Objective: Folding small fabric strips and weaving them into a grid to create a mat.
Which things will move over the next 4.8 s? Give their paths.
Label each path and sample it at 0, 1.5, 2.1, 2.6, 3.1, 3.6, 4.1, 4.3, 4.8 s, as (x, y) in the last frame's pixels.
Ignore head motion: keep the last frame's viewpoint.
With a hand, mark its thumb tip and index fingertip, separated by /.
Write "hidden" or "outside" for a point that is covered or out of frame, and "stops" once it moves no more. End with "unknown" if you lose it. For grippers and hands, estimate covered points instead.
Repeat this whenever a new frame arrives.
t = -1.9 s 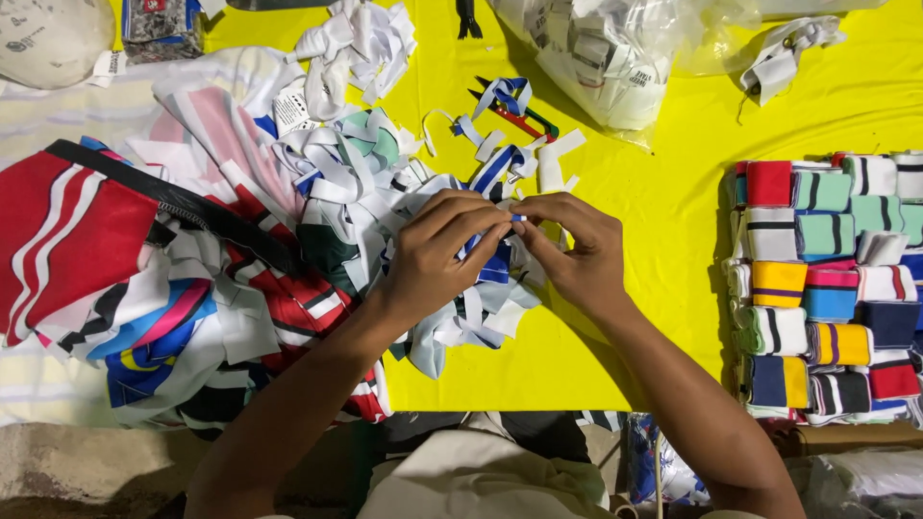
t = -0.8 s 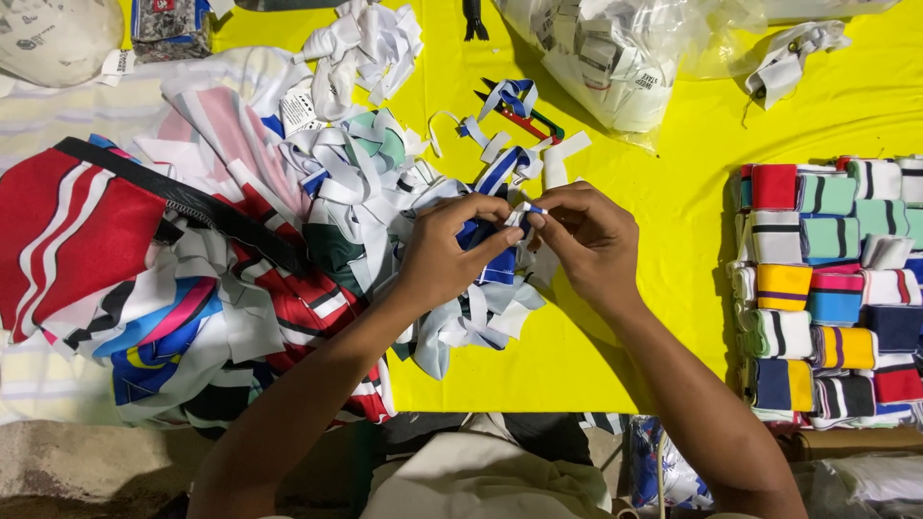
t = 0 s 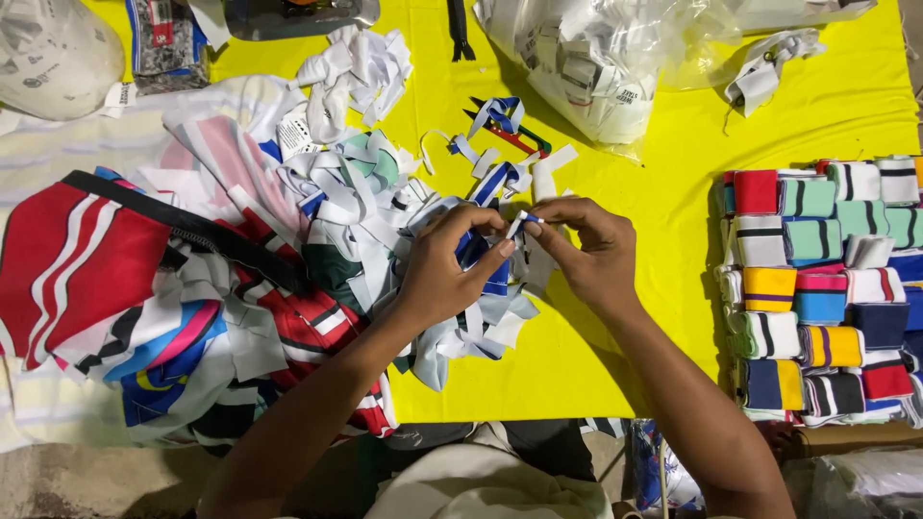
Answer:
blue and white striped fabric strip: (519, 221) (506, 212) (500, 220) (510, 227) (509, 223) (510, 222) (506, 234) (505, 239) (493, 229)
left hand: (509, 240)/(503, 226) (501, 232)/(499, 231) (499, 232)/(491, 235) (500, 236)/(497, 231) (498, 235)/(489, 239) (510, 242)/(513, 242) (501, 238)/(501, 235) (499, 240)/(505, 241) (487, 229)/(482, 223)
right hand: (532, 225)/(535, 212) (520, 227)/(525, 185) (512, 235)/(507, 224) (526, 228)/(522, 216) (528, 222)/(521, 206) (528, 217)/(534, 206) (507, 251)/(495, 227) (503, 253)/(490, 235) (505, 248)/(493, 226)

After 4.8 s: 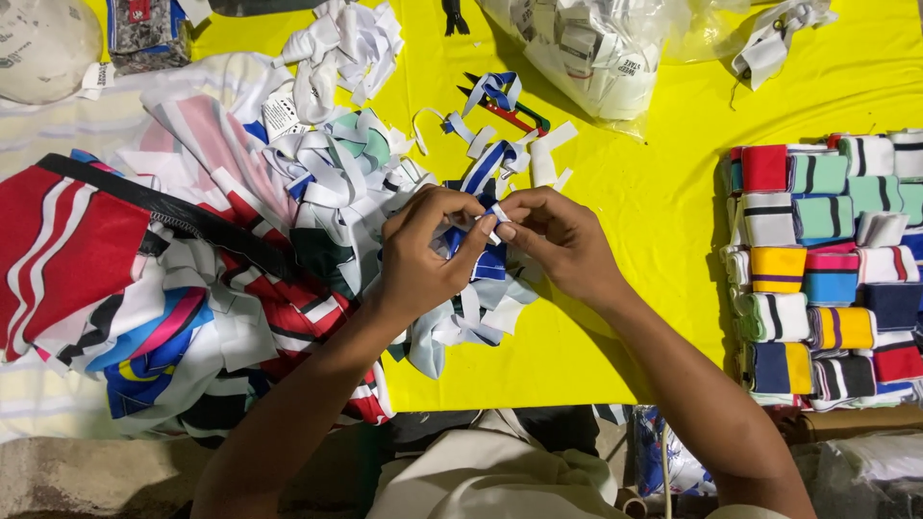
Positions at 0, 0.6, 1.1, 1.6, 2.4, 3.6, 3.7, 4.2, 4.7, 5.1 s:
blue and white striped fabric strip: (495, 216) (494, 217) (504, 222) (507, 217) (515, 208) (499, 211) (500, 214) (502, 218) stops
left hand: (488, 215)/(483, 209) (484, 206)/(486, 199) (498, 232)/(497, 215) (504, 231)/(499, 221) (500, 228)/(517, 226) (482, 209)/(486, 190) (486, 212)/(500, 199) (482, 211)/(490, 211) stops
right hand: (506, 235)/(494, 213) (516, 230)/(507, 218) (521, 230)/(512, 212) (521, 216)/(516, 201) (529, 208)/(528, 196) (511, 226)/(505, 201) (517, 224)/(507, 199) (510, 233)/(508, 206) (520, 224)/(512, 211) (521, 219)/(499, 217)

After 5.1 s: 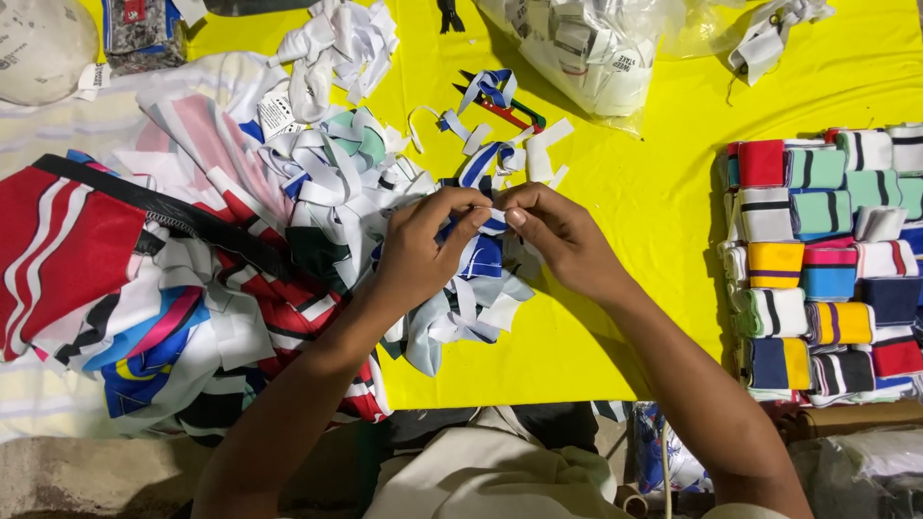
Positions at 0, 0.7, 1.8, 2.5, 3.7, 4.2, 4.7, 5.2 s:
left hand: (479, 208)/(491, 203) (480, 207)/(486, 201) (483, 213)/(484, 211) (479, 209)/(492, 202) (502, 232)/(485, 212) (505, 227)/(504, 208) (497, 224)/(499, 212) (499, 237)/(499, 200)
right hand: (518, 217)/(496, 215) (502, 241)/(496, 201) (518, 231)/(511, 209) (514, 224)/(505, 203) (520, 218)/(516, 200) (525, 221)/(521, 208) (526, 222)/(519, 213) (518, 234)/(511, 203)

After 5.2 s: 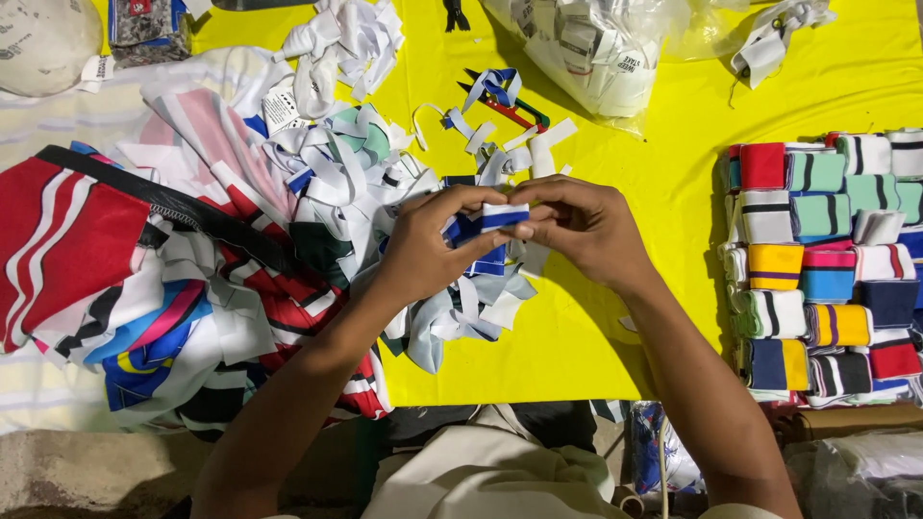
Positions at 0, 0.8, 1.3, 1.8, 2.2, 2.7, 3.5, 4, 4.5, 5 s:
left hand: (504, 234)/(504, 197) (512, 246)/(507, 207) (503, 224)/(508, 211) (511, 235)/(522, 224) (500, 218)/(505, 205) (485, 205)/(483, 200) (496, 235)/(500, 186) (492, 216)/(499, 201) (506, 230)/(508, 198) (511, 242)/(509, 198)
right hand: (522, 231)/(516, 200) (526, 231)/(522, 208) (532, 214)/(525, 201) (533, 209)/(519, 194) (508, 237)/(501, 208) (518, 226)/(505, 202) (529, 219)/(517, 208) (520, 227)/(508, 206) (523, 212)/(519, 192) (526, 207)/(527, 188)

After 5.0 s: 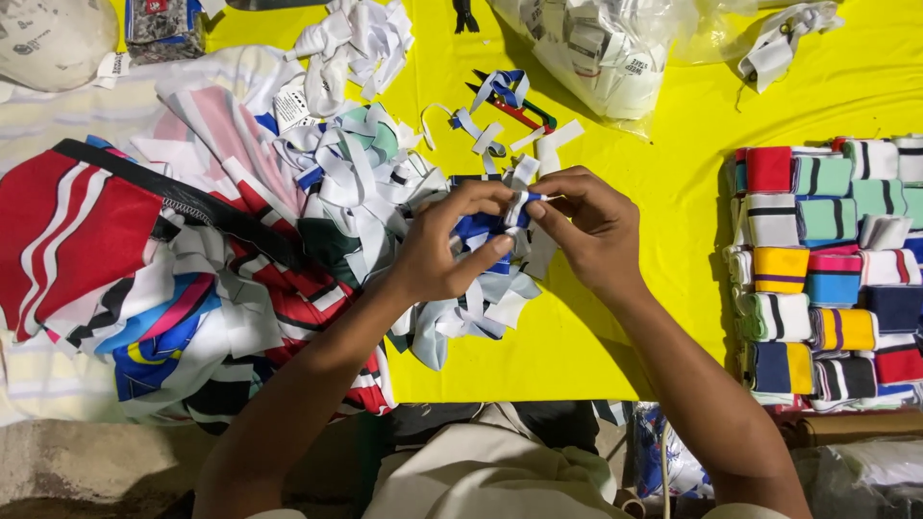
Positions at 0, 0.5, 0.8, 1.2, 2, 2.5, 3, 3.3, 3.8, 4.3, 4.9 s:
blue and white striped fabric strip: (521, 209) (528, 205) (528, 206) (527, 207) (505, 208) (496, 208) (509, 225) (518, 218) (512, 199) (509, 204) (514, 214)
left hand: (517, 241)/(515, 198) (517, 223)/(517, 195) (511, 224)/(515, 202) (518, 225)/(522, 215) (503, 214)/(493, 207) (487, 201)/(474, 196) (491, 203)/(502, 209) (518, 239)/(514, 211) (510, 219)/(501, 208) (506, 212)/(504, 198) (510, 219)/(513, 206)
right hand: (532, 206)/(533, 188) (541, 200)/(543, 183) (540, 200)/(541, 183) (535, 203)/(538, 173) (522, 226)/(498, 201) (517, 231)/(513, 201) (522, 229)/(514, 214) (529, 224)/(524, 199) (534, 214)/(535, 170) (523, 229)/(528, 204) (523, 222)/(521, 203)

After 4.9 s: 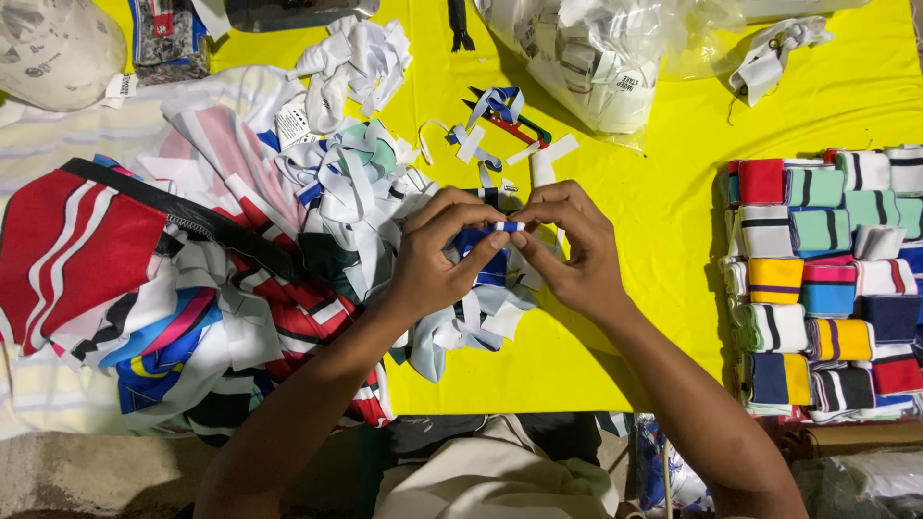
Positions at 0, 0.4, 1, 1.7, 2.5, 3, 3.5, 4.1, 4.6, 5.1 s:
blue and white striped fabric strip: (508, 226) (500, 226) (497, 224) (503, 223) (507, 224) (502, 220) (504, 226) (502, 221) (527, 240) (789, 263)
left hand: (504, 231)/(506, 219) (500, 233)/(499, 222) (494, 219)/(490, 219) (496, 229)/(499, 217) (496, 234)/(501, 210) (493, 226)/(494, 217) (495, 229)/(496, 220) (493, 225)/(495, 214) (511, 240)/(518, 229) (522, 257)/(523, 249)
right hand: (517, 234)/(514, 215) (517, 241)/(510, 229) (509, 250)/(497, 221) (515, 238)/(502, 219) (520, 231)/(520, 210) (519, 228)/(512, 201) (513, 236)/(511, 211) (521, 229)/(515, 212) (553, 239)/(546, 228) (822, 275)/(829, 252)

